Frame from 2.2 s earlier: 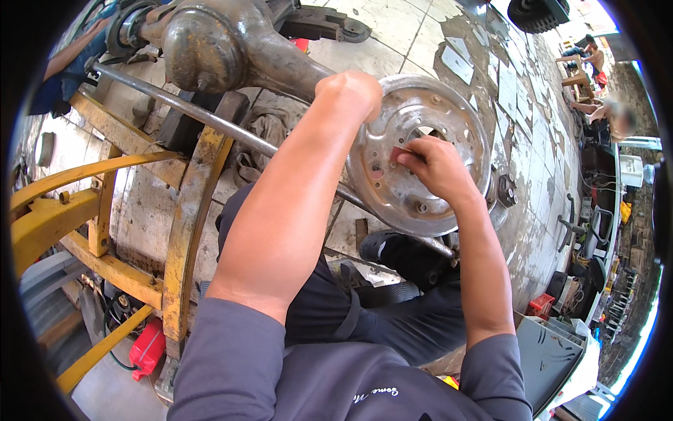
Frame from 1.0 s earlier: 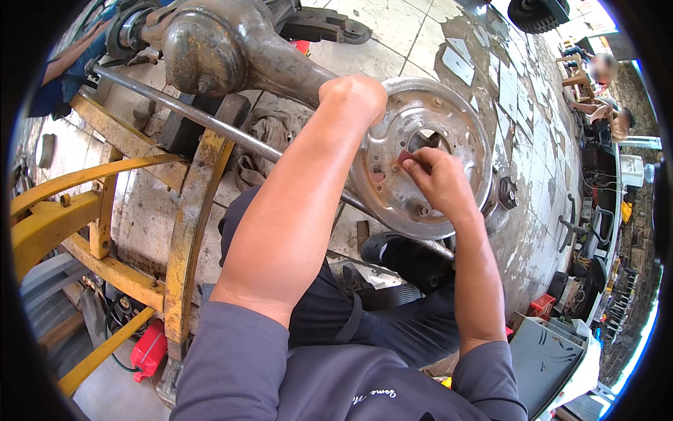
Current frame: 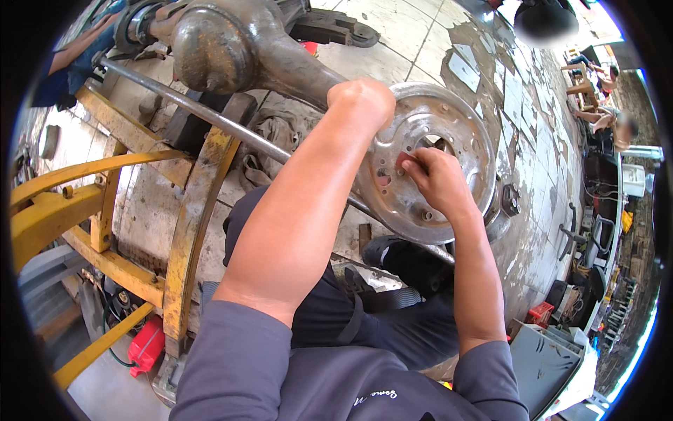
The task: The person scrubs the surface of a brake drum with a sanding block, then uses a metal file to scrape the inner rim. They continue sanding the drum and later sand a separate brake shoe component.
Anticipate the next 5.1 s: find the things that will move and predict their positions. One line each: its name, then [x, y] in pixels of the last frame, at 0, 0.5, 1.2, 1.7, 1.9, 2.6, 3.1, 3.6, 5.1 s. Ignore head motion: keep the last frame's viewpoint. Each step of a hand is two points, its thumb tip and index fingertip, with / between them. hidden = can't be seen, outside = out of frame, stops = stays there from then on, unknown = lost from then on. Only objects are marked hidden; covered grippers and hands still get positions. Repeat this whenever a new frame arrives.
reddish-brown folded sandpaper: [405, 161] [396, 158] [404, 155] [407, 163] [404, 156] [404, 154] [408, 177] [400, 174] [426, 174]
right hand: [404, 164]/[409, 163] [400, 163]/[402, 160] [404, 161]/[409, 160] [408, 167]/[413, 167] [405, 160]/[410, 161] [403, 157]/[409, 158] [413, 183]/[415, 177] [401, 180]/[406, 179] [424, 169]/[427, 176]

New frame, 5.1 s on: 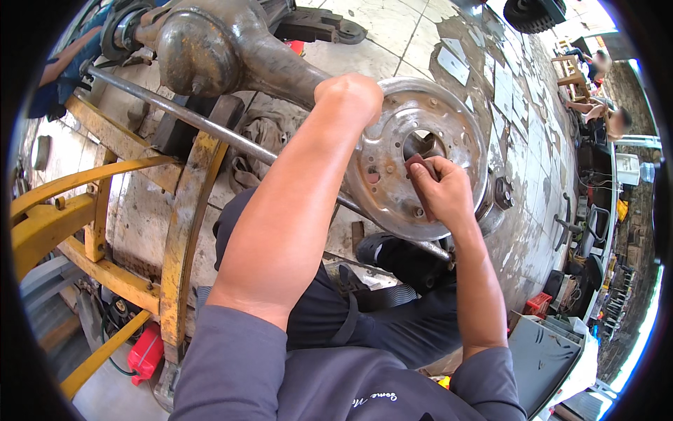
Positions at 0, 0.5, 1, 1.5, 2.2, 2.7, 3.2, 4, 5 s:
reddish-brown folded sandpaper: [416, 171] [402, 160] [401, 164] [398, 153] [463, 202] [448, 206] [380, 139] [354, 148] [358, 150]
right hand: [415, 165]/[418, 172] [400, 164]/[406, 170] [400, 164]/[405, 169] [396, 158]/[402, 161] [467, 183]/[461, 181] [471, 201]/[464, 190] [452, 205]/[464, 178] [462, 210]/[469, 187] [466, 212]/[474, 188]

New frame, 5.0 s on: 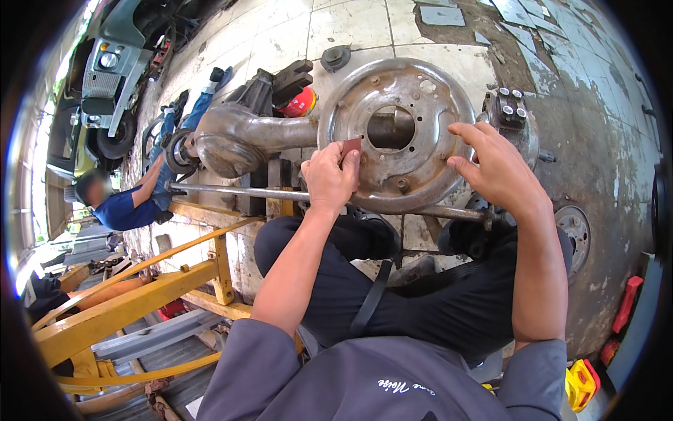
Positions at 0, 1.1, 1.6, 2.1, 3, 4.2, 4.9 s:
reddish-brown folded sandpaper: [351, 157] [349, 159] [353, 157] [354, 142] [354, 175] [353, 166] [352, 164]
left hand: [355, 153]/[346, 151] [349, 152]/[339, 155] [353, 153]/[345, 153] [357, 147]/[352, 144] [354, 166]/[345, 168] [354, 158]/[346, 162] [352, 156]/[344, 158]
right hand: [455, 159]/[456, 128] [450, 158]/[450, 127] [450, 159]/[451, 130] [449, 160]/[448, 130] [449, 167]/[449, 136] [434, 173]/[435, 144] [434, 173]/[435, 144]

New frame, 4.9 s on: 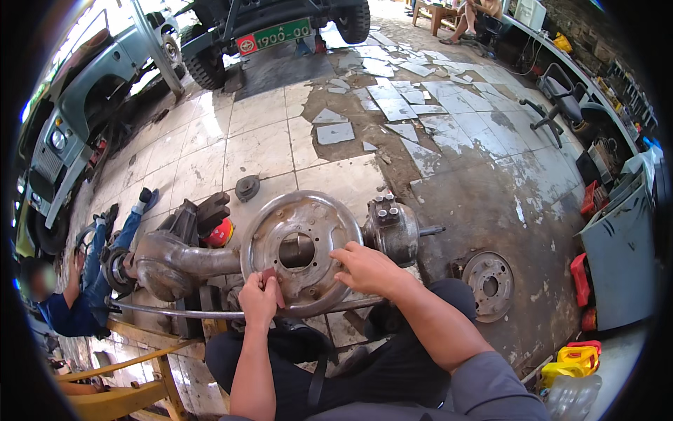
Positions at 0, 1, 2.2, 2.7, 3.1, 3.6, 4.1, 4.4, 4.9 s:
reddish-brown folded sandpaper: [272, 283] [278, 268] [285, 272] [280, 270] [280, 271] [272, 278] [276, 285] stops
left hand: [272, 277]/[265, 279] [276, 273]/[276, 270] [278, 278]/[279, 271] [275, 276]/[277, 270] [273, 275]/[275, 271] [273, 273]/[269, 272] [274, 278]/[268, 284] [271, 277]/[266, 283] [276, 280]/[271, 287]
right hand: [337, 277]/[334, 254] [340, 271]/[335, 249] [340, 271]/[335, 248] [341, 274]/[335, 251] [341, 275]/[335, 252] [343, 274]/[336, 251] [342, 272]/[336, 252] [346, 257]/[352, 254] [348, 254]/[353, 250]

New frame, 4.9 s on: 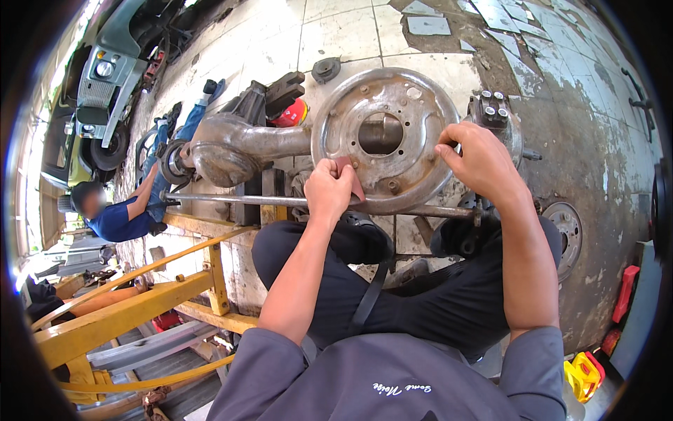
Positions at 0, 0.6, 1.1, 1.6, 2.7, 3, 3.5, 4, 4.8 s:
reddish-brown folded sandpaper: [349, 174] [354, 164] [345, 170] [353, 168] [348, 165] [355, 167] [353, 162] [367, 165] [354, 164]
left hand: [349, 167]/[341, 174] [351, 155]/[342, 161] [344, 165]/[338, 166] [346, 171]/[348, 165] [343, 171]/[342, 162] [350, 172]/[351, 165] [355, 169]/[354, 163] [362, 168]/[363, 167] [353, 168]/[353, 163]

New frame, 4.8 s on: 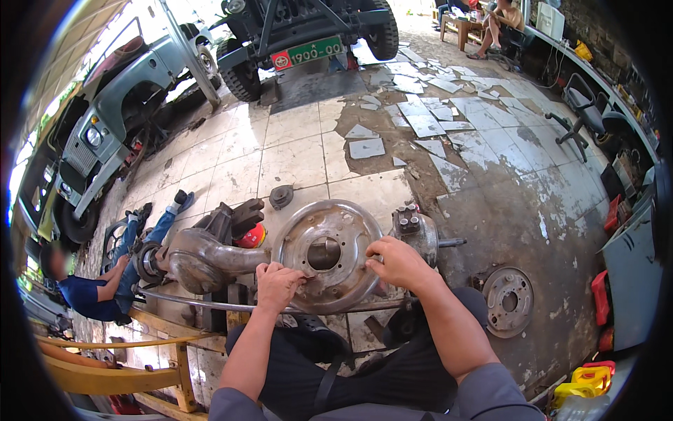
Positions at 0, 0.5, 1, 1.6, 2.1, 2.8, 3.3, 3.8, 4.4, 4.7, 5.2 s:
left hand: [305, 281]/[306, 277] [308, 281]/[307, 277] [305, 282]/[304, 279] [303, 281]/[305, 278] [296, 276]/[291, 280] [299, 275]/[293, 279] stops
right hand: [367, 263]/[369, 255] [365, 264]/[367, 257] [364, 265]/[366, 258] [361, 268]/[362, 260] [361, 269]/[362, 259] [361, 271]/[362, 263] [363, 274]/[364, 266] stops

